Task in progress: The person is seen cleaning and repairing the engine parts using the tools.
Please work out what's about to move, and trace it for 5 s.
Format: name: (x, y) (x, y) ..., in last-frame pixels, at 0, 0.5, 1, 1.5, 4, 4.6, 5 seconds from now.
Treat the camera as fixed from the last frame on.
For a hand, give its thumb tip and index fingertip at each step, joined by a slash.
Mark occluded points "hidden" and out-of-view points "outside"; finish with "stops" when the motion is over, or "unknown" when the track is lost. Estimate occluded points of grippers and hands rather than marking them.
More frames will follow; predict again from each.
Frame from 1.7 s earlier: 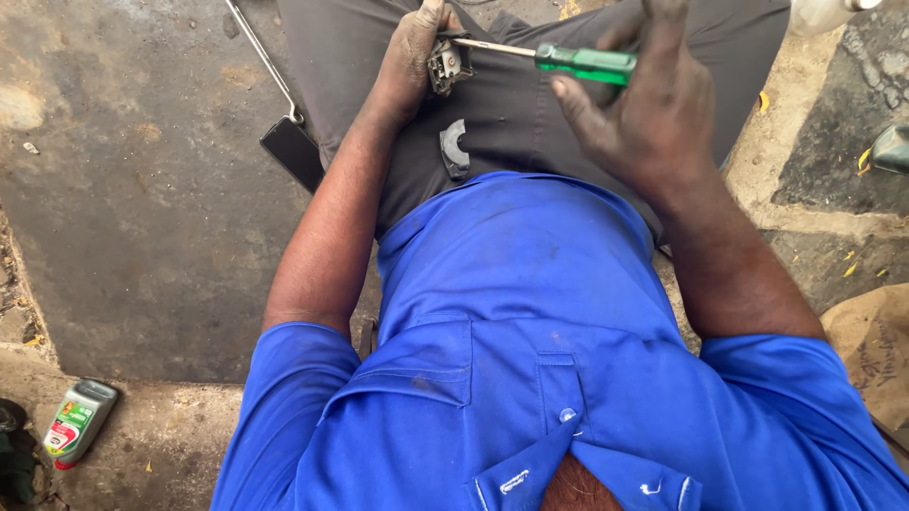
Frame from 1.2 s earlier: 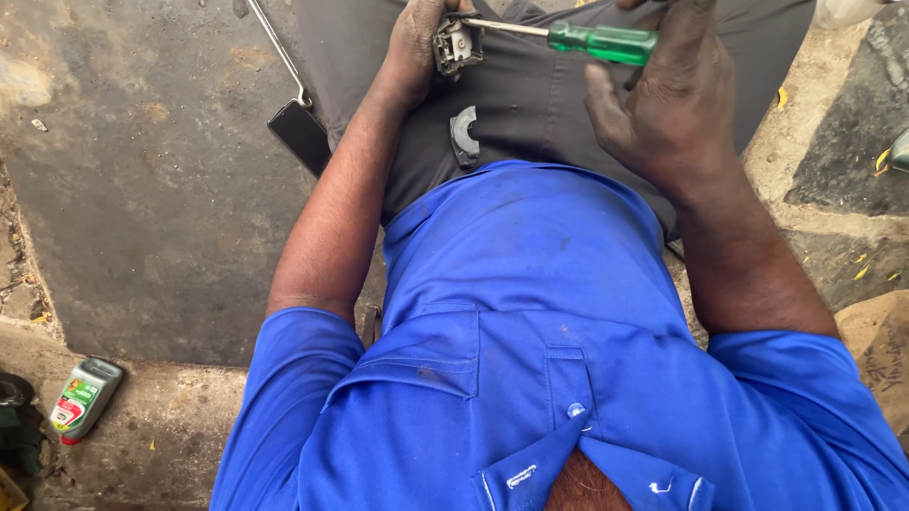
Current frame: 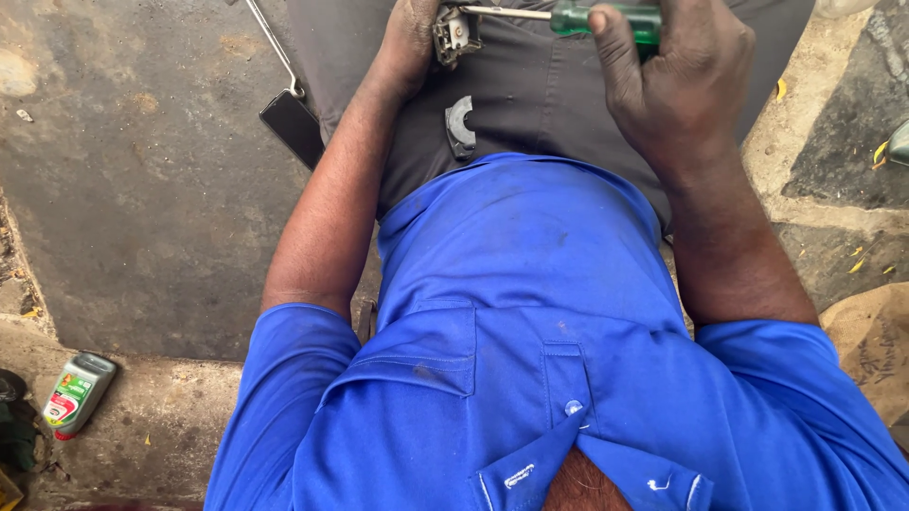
green-handled screwdriver: (575, 20) (610, 20) (485, 53) (511, 47) hidden outside outside
black and metal switch assembly: (454, 35) (453, 43) (445, 55) (457, 58) (506, 71) (479, 48) outside
left hand: outside/(463, 13) outside/(468, 25) outside/(464, 28) outside/(476, 33) (521, 0)/(536, 33) outside/(512, 7) outside
right hand: (599, 34)/outside (560, 31)/(565, 1) (468, 40)/(470, 32) (480, 54)/(490, 46) unknown

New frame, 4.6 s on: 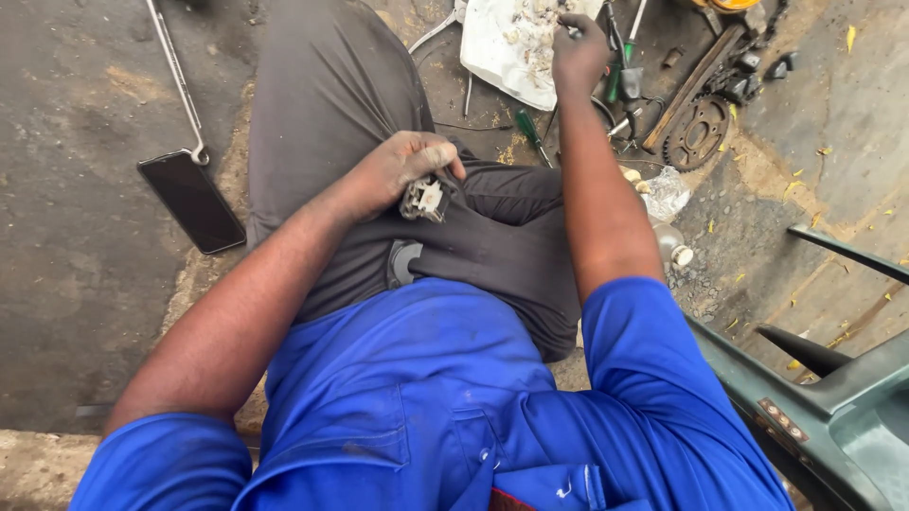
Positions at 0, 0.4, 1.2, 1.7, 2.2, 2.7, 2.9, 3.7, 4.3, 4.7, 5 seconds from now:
green-handled screwdriver: (574, 33) (547, 117) (427, 204) (490, 251) (490, 260) (480, 278) (481, 283) (462, 267) (482, 296) (472, 310) (471, 307)
black and metal switch assembly: (428, 197) (430, 132) (379, 188) (408, 206) (412, 232) (414, 243) (420, 256) (407, 265) (413, 273) stops
left hand: (452, 152)/(458, 179) (424, 66)/(453, 110) (386, 161)/(396, 150) (406, 187)/(402, 175) (423, 239)/(420, 231) (423, 264)/(424, 243) (424, 241)/(428, 228) (417, 234)/(435, 167) (411, 291)/(415, 209) (431, 311)/(415, 226) (437, 321)/(412, 220)
right hand: (561, 29)/(565, 19) (518, 96)/(520, 79) (389, 182)/(397, 179) (433, 232)/(458, 228) (430, 250)/(451, 235) (425, 257)/(450, 251) (428, 256)/(447, 251) (419, 254)/(433, 252) (422, 261)/(461, 255) (432, 257)/(448, 267) (434, 258)/(447, 262)

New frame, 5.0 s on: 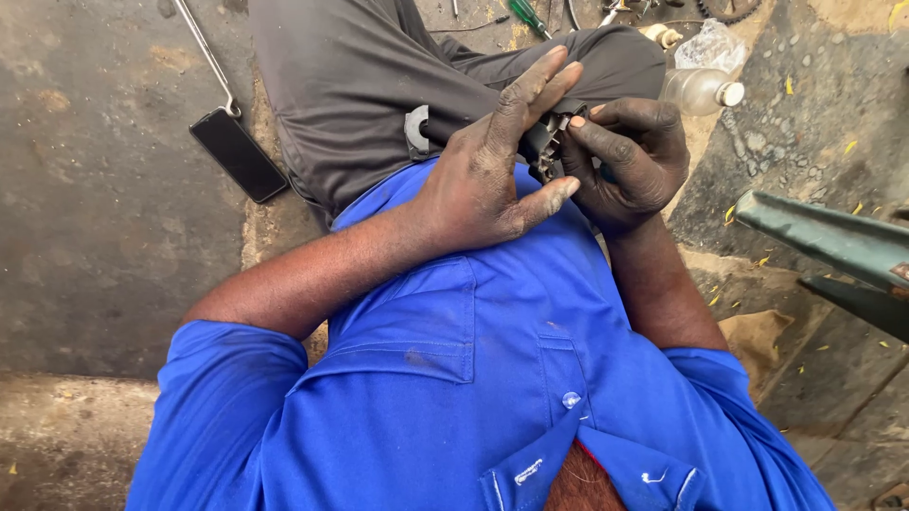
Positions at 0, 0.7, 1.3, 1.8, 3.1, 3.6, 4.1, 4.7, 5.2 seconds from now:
green-handled screwdriver: (606, 170) hidden hidden hidden hidden (630, 186) (629, 190) (640, 169) hidden
black and metal switch assembly: (547, 145) (540, 148) (545, 153) (546, 153) (537, 152) (550, 158) (549, 156) (552, 163) (553, 168)
left hand: (573, 190)/(545, 60) (573, 191)/(539, 58) (574, 205)/(541, 60) (574, 205)/(542, 64) (543, 182)/(544, 73) (554, 194)/(551, 77) (556, 194)/(555, 87) (564, 201)/(561, 140) (563, 213)/(565, 141)
right hand: (556, 131)/(575, 123) (565, 122)/(567, 119) (564, 137)/(570, 131) (573, 133)/(574, 132) (561, 135)/(578, 134) (575, 148)/(596, 138) (573, 148)/(593, 145) (574, 145)/(587, 152) (566, 163)/(589, 158)

